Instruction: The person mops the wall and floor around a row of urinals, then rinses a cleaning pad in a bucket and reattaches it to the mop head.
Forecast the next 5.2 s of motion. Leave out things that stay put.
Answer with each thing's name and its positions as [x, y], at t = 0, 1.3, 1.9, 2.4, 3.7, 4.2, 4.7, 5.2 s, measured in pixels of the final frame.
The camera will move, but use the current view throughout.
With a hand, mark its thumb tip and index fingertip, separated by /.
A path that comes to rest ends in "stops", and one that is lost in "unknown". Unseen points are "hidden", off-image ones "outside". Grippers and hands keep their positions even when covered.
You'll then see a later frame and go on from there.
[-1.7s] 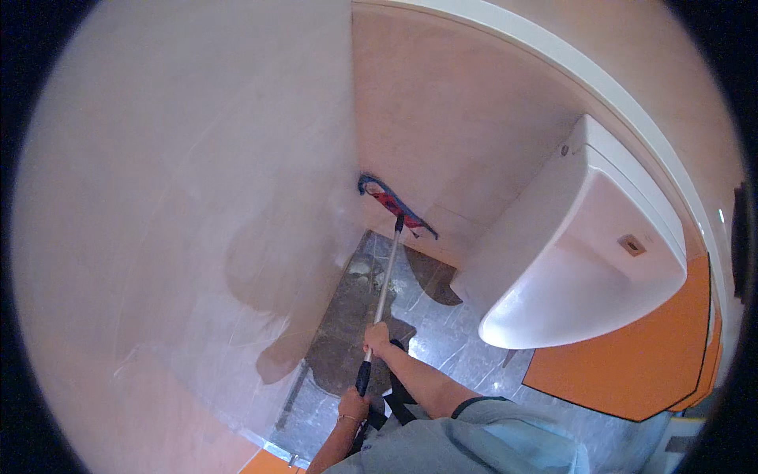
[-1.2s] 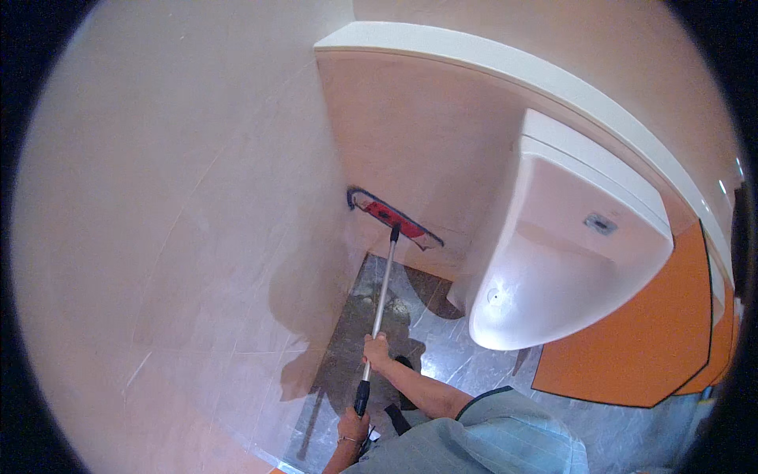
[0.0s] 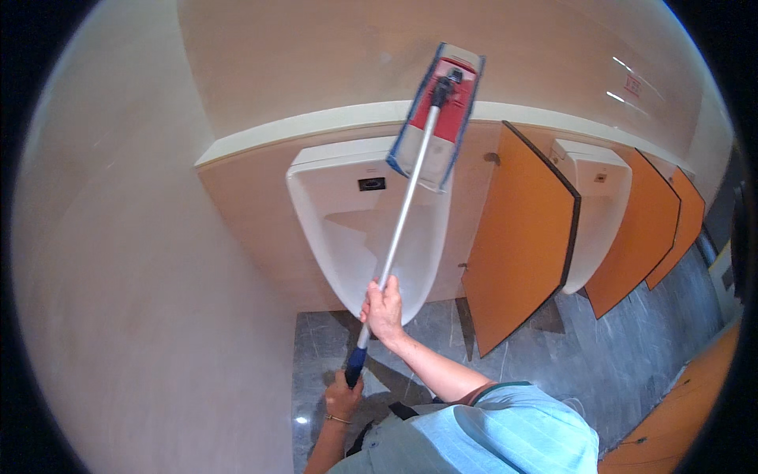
flat mop with red head and silver handle: [405, 211] [486, 254] [484, 253] [458, 267] [464, 297] [463, 301] [451, 307] [454, 301]
left hand: [359, 377]/[346, 377] [478, 388]/[465, 396] [489, 370]/[474, 381] [473, 379]/[462, 390] [484, 343]/[474, 355] [478, 348]/[478, 358] [462, 337]/[455, 343] [465, 341]/[462, 348]
right hand: [372, 283]/[376, 287] [472, 310]/[473, 317] [479, 301]/[483, 305] [455, 313]/[458, 319] [459, 317]/[460, 319] [461, 332]/[462, 334] [447, 331]/[447, 333] [453, 327]/[453, 328]

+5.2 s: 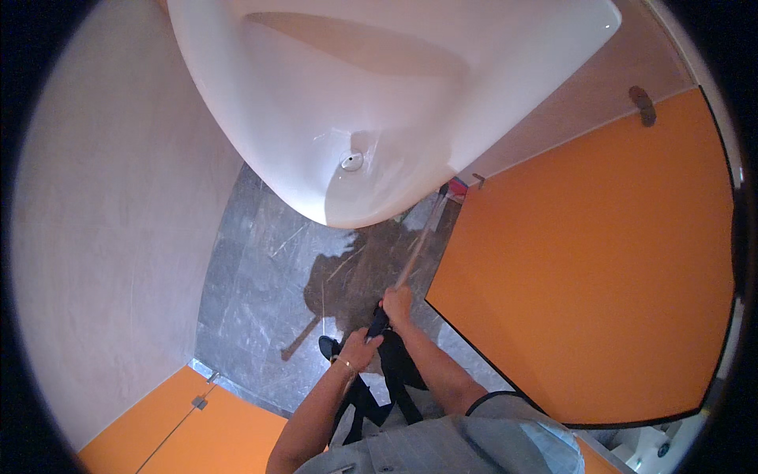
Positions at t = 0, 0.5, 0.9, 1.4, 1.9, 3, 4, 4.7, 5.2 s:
flat mop with red head and silver handle: [416, 251] [394, 249] [391, 253] [384, 248] [356, 334] [501, 442] outside outside [641, 383]
left hand: [381, 340]/[374, 340] [373, 299]/[364, 301] [368, 325]/[361, 319] [360, 302]/[353, 301] [299, 393]/[288, 387] outside outside outside outside
right hand: [389, 289]/[389, 289] [380, 265]/[380, 263] [376, 278]/[376, 279] [367, 263]/[369, 263] [318, 347]/[317, 351] [447, 450]/[446, 453] outside outside [569, 459]/[565, 462]

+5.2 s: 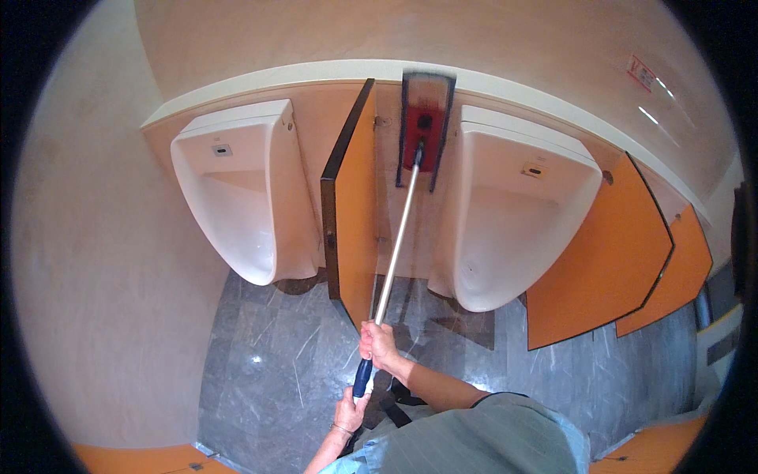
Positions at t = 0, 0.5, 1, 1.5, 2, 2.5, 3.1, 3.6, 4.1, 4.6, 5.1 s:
flat mop with red head and silver handle: [398, 243] [405, 250] [363, 263] [398, 261] [390, 278] [376, 265] [379, 264] [386, 268] [405, 270] stops
left hand: [368, 397]/[356, 393] [374, 392]/[359, 387] [355, 394]/[348, 397] [374, 382]/[364, 386] [371, 356]/[359, 364] [364, 367]/[350, 377] [371, 349]/[357, 359] [389, 307]/[380, 315] [397, 323]/[387, 331] [397, 319]/[385, 325] [403, 311]/[393, 315]
right hand: [363, 325]/[365, 333] [379, 315]/[377, 322] [356, 299]/[359, 299] [380, 295]/[383, 294] [380, 296]/[381, 297] [367, 292]/[368, 292] [366, 298]/[369, 295] [381, 287]/[380, 289] [396, 295]/[395, 297] [396, 292]/[396, 293] [400, 293]/[400, 290]

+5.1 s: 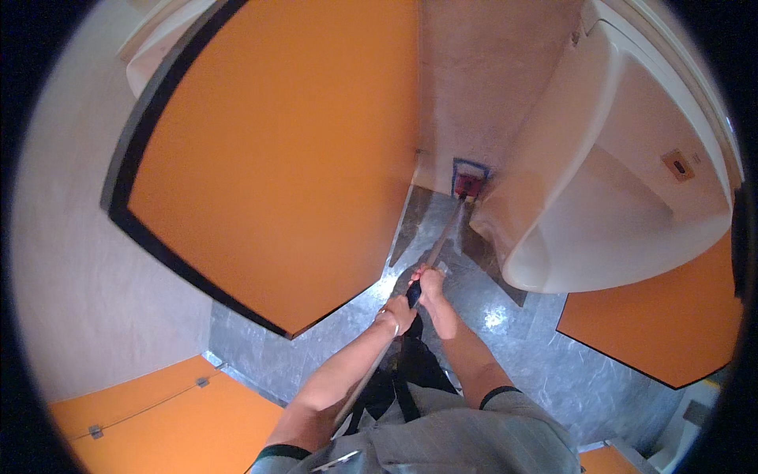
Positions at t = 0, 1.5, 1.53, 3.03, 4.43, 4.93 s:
flat mop with red head and silver handle: [437, 249] [430, 308] [429, 316] [632, 369] [694, 407] [689, 381]
left hand: [416, 311]/[401, 311] [389, 374]/[378, 376] [389, 380]/[377, 382] outside outside [629, 453]/[616, 456]
right hand: [422, 269]/[423, 269] [399, 325]/[398, 326] [398, 331]/[397, 332] [608, 396]/[606, 393] [668, 456]/[669, 452] [673, 401]/[666, 405]

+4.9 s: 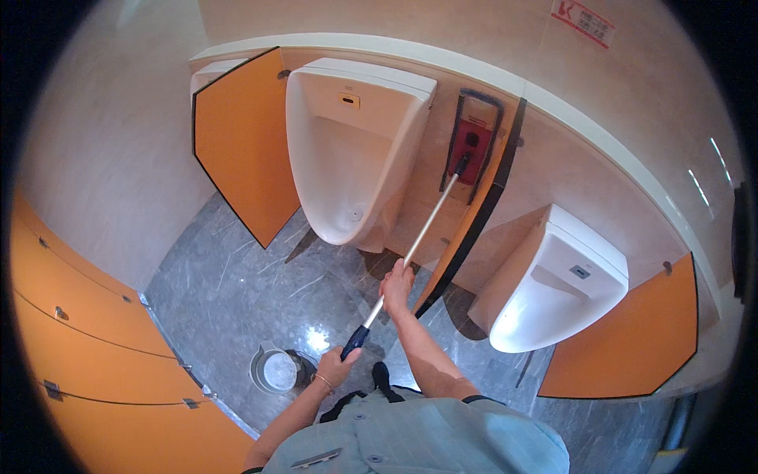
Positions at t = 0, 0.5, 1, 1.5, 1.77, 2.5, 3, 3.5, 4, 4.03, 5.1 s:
flat mop with red head and silver handle: [423, 232] [393, 208] [383, 212] [388, 222] [385, 220] [395, 229] [386, 211] [373, 229] [379, 227] [378, 227] [379, 236]
left hand: [359, 351]/[347, 359] [337, 319]/[323, 328] [313, 296]/[298, 303] [318, 304]/[305, 311] [320, 300]/[308, 305] [339, 281]/[323, 289] [327, 293]/[315, 299] [334, 284]/[320, 295] [324, 293]/[310, 300] [326, 292]/[312, 299] [334, 282]/[321, 287]
right hand: [402, 259]/[397, 269] [371, 231]/[371, 241] [361, 226]/[360, 234] [367, 237]/[366, 244] [370, 229]/[368, 238] [377, 247]/[375, 251] [360, 227]/[358, 234] [356, 247]/[357, 251] [355, 244]/[355, 247] [355, 245]/[355, 248] [352, 255]/[350, 261]

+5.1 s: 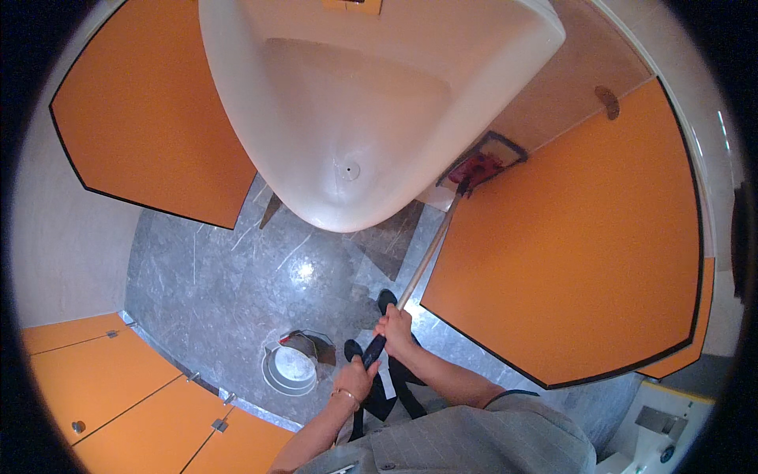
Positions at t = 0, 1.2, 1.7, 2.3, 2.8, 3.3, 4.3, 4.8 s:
flat mop with red head and silver handle: [424, 263] [404, 254] [389, 262] [419, 256] [411, 243] [382, 323] [542, 422] outside
left hand: [378, 366]/[358, 371] [387, 305]/[374, 313] [373, 334]/[359, 344] [385, 359]/[370, 365] [389, 303]/[375, 309] [345, 392]/[327, 391] outside outside
right hand: [388, 306]/[388, 316] [389, 271]/[389, 275] [372, 285]/[376, 291] [389, 300]/[392, 305] [389, 266]/[388, 268] [348, 338]/[348, 343] [499, 457]/[493, 461] outside

